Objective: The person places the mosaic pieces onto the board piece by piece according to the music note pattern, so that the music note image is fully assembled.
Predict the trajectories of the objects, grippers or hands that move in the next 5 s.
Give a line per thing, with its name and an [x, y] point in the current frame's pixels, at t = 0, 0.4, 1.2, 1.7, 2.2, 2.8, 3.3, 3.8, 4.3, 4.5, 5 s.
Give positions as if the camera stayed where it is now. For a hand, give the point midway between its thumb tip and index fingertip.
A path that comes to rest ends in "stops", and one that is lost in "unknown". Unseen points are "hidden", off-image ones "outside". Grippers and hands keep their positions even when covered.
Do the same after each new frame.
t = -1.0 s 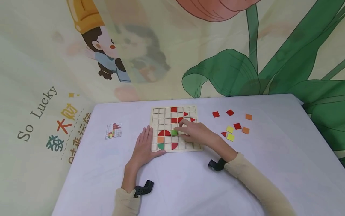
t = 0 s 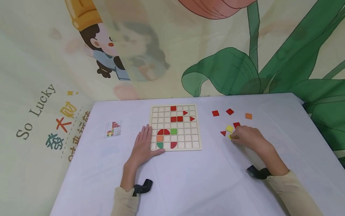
yellow square tile: [231, 136] [231, 136] [188, 137] [167, 145] stops
red square tile: [230, 112] [230, 112] [230, 112] [230, 112] [230, 112] [230, 112] [230, 112] [230, 111] [229, 109] [225, 105] [183, 114]
right hand: [231, 142] [230, 141] [188, 140] [167, 147] [166, 148] [196, 114] [227, 108] [228, 111] [228, 111] [222, 108] [181, 115]

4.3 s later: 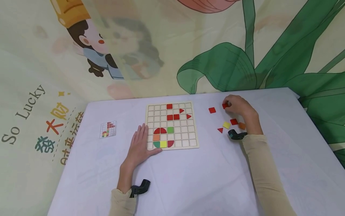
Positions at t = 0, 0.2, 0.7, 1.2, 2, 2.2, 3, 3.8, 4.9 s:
red square tile: [225, 106] [222, 102] [179, 112] [175, 113] stops
orange square tile: [245, 112] [245, 112] [245, 112] [245, 112] [245, 112] [245, 112] [245, 112] [245, 112] [207, 118]
right hand: [224, 108] [218, 105] [177, 114] [173, 114] [191, 110] [206, 112] [244, 100] [247, 116] [208, 123]

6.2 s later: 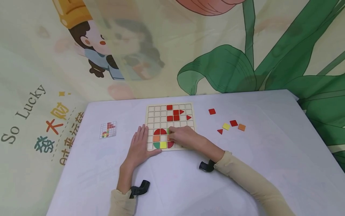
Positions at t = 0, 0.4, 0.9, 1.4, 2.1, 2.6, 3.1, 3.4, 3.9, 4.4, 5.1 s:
red square tile: [233, 123] [233, 123] [233, 123] [233, 123] [233, 123] [234, 123] [217, 116] [187, 118] [182, 118] stops
right hand: [170, 141] [184, 132] [227, 127] [231, 123] [239, 120] [235, 127] [217, 120] [187, 120] [182, 120] [204, 102] [218, 102]

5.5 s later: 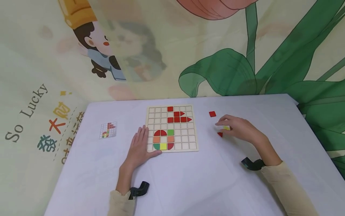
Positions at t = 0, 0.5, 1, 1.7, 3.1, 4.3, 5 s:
red triangle tile: [220, 134] [220, 134] [219, 134] [176, 109] stops
right hand: [218, 129] [221, 138] [217, 138] [175, 112] [199, 139] [242, 130] [241, 132]

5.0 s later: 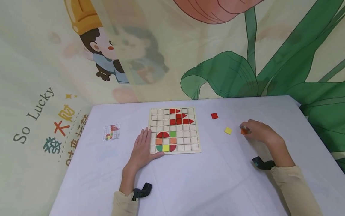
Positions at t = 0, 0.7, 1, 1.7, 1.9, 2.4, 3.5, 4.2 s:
orange square tile: [244, 131] [224, 122] [195, 121] [173, 128] stops
right hand: [243, 133] [223, 125] [196, 125] [171, 131] [171, 131] [174, 127] [230, 136] [227, 134]

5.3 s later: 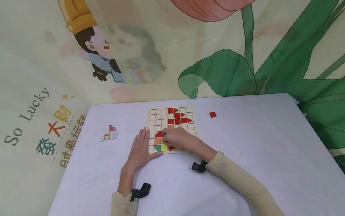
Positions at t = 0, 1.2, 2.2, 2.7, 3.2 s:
red square tile: [212, 115] [212, 115] [183, 114] [171, 116] [171, 116]
right hand: [163, 144] [210, 109] [184, 115] [168, 118] [167, 118]

